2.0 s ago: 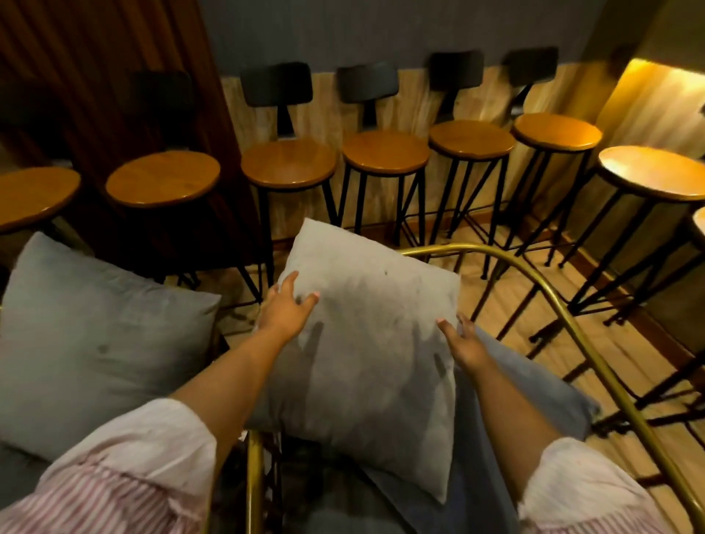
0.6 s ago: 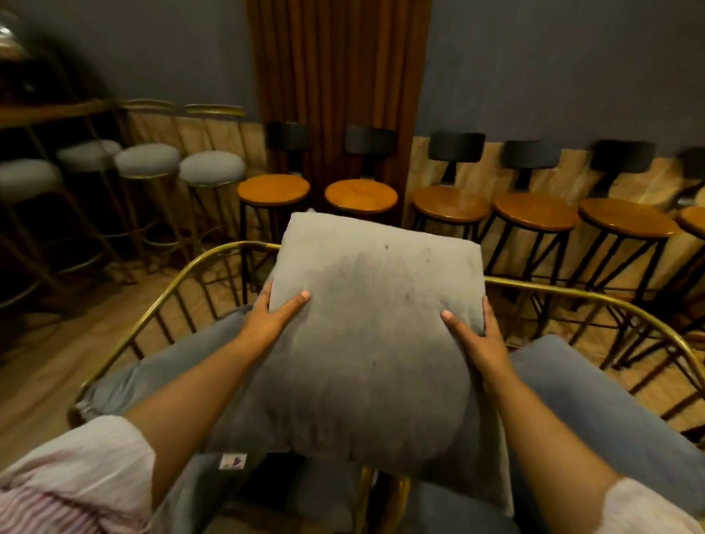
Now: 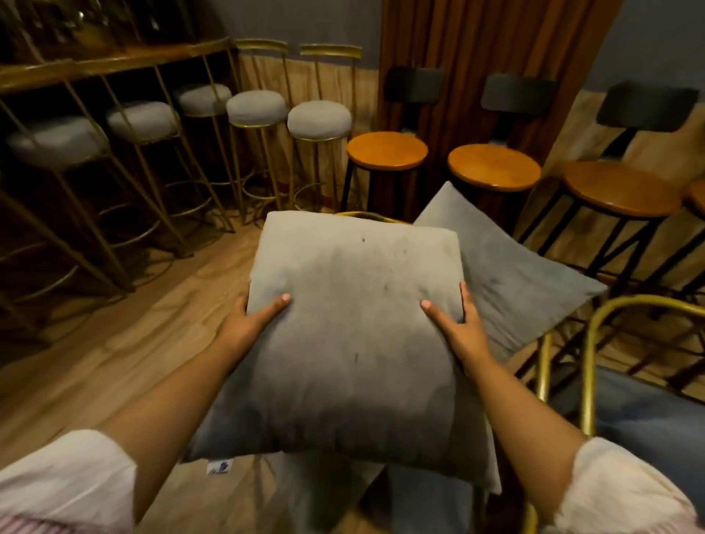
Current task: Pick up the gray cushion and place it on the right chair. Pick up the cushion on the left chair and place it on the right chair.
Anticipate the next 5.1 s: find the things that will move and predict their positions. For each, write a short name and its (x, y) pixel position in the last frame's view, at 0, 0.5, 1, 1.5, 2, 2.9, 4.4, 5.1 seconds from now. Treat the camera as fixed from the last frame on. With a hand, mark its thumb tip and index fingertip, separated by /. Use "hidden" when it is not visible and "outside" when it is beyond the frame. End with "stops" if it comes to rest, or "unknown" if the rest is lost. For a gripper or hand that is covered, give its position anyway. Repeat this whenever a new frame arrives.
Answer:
gray cushion: (355, 336) (323, 327) (332, 337) (424, 380) stops
blue-gray cushion: (655, 429) (655, 429) (655, 429) (655, 429) (655, 429) outside outside (663, 495)
left hand: (289, 294)/(262, 279) (299, 326)/(275, 293) (356, 309)/(336, 291) outside outside outside/(683, 445) outside/(633, 514) outside
right hand: (423, 302)/(460, 281) (359, 322)/(399, 294) (433, 355)/(438, 348) outside outside outside outside outside

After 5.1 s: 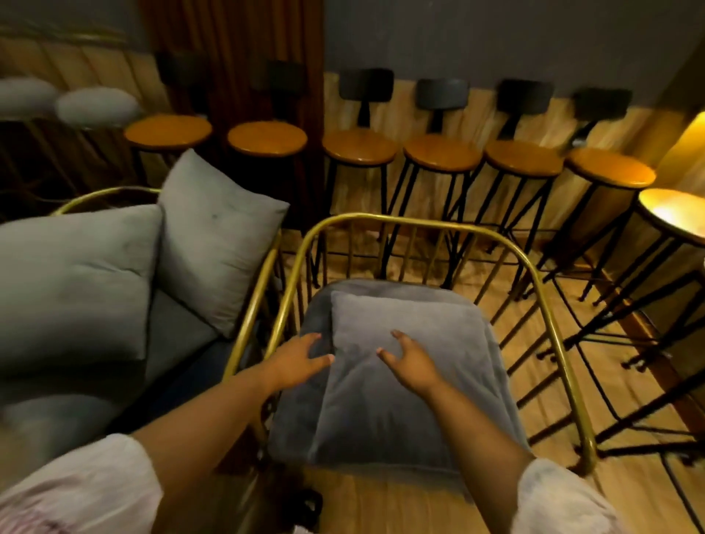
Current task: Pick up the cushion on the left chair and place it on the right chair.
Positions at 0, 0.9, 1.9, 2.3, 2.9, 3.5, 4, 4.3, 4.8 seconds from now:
gray cushion: (66, 286) (6, 283) (32, 283) (52, 262) (312, 320) (420, 271) (429, 188) (422, 213) (419, 240)
left hand: (334, 357)/(319, 336) outside outside outside (229, 234)/(237, 254) (378, 216)/(354, 220) (393, 205)/(362, 178) (389, 217)/(358, 206) (385, 244)/(360, 238)
right hand: (378, 350)/(393, 332) (69, 259)/(109, 257) (80, 234)/(126, 230) (107, 213)/(178, 212) (389, 276)/(427, 277) (492, 237)/(521, 236) (465, 198)/(506, 182) (454, 224)/(492, 208) (448, 244)/(482, 240)

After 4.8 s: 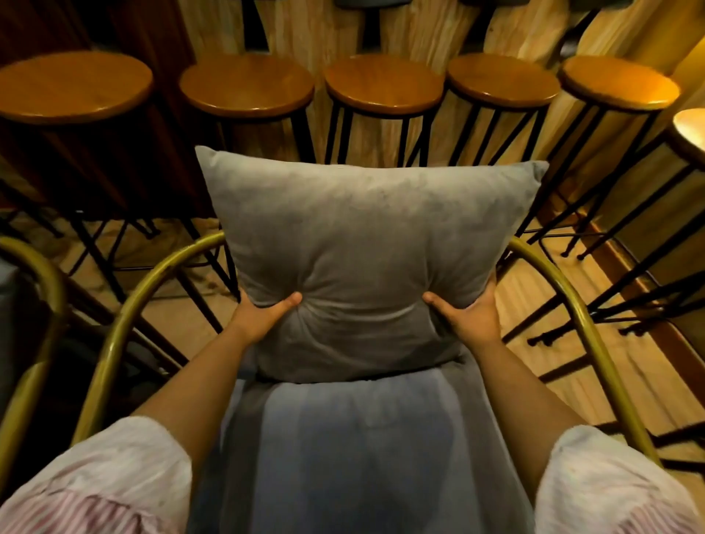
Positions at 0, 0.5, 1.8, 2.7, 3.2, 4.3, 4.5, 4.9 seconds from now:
gray cushion: (366, 264) (358, 250) stops
gray cushion: outside outside outside outside outside outside (304, 521) (403, 446)
left hand: (299, 292)/(256, 276) (274, 330)/(255, 314) unknown
right hand: (424, 290)/(482, 257) (423, 340)/(432, 329) unknown

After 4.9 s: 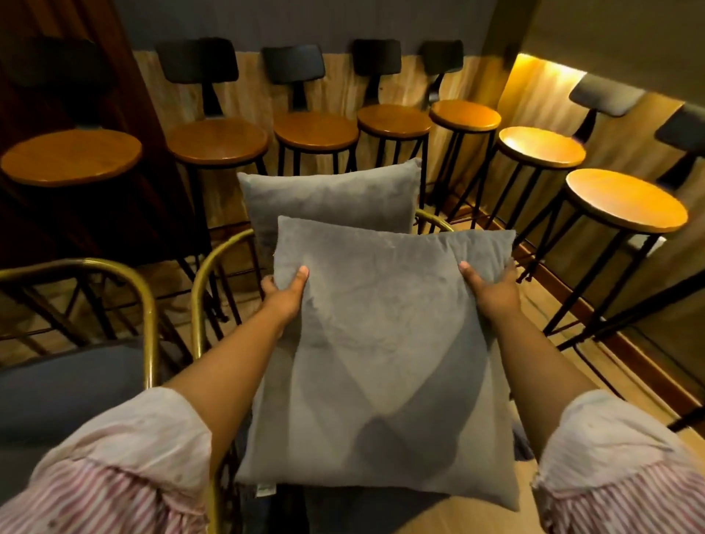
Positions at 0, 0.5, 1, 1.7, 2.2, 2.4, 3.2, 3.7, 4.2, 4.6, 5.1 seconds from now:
gray cushion: (41, 519) (41, 519) (41, 519) (41, 519) outside outside outside outside (9, 476) stops
left hand: (306, 265)/(270, 275) (354, 321)/(312, 289) (216, 345)/(208, 315) outside outside outside outside outside (148, 385)/(155, 388) (303, 337)/(282, 334) (313, 331)/(279, 330)
right hand: (463, 260)/(508, 253) (428, 311)/(462, 296) (282, 329)/(308, 307) outside outside/(52, 526) outside/(26, 515) (33, 487)/(103, 441) (50, 479)/(64, 480) (273, 366)/(294, 343) (425, 326)/(455, 316) (460, 340)/(473, 339)

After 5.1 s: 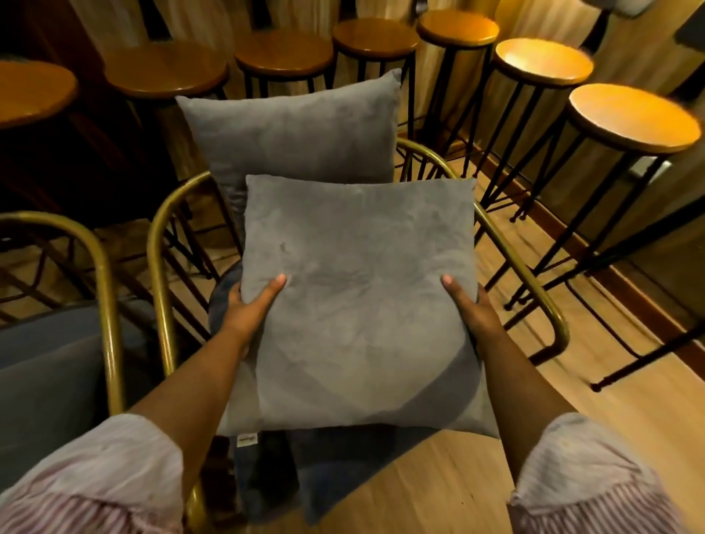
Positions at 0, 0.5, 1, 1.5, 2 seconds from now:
gray cushion: (361, 303) (271, 273) outside outside outside
left hand: (280, 276)/(247, 278) (78, 267)/(66, 270) outside outside outside
right hand: (444, 276)/(459, 276) (331, 227)/(371, 216) outside outside outside/(31, 264)

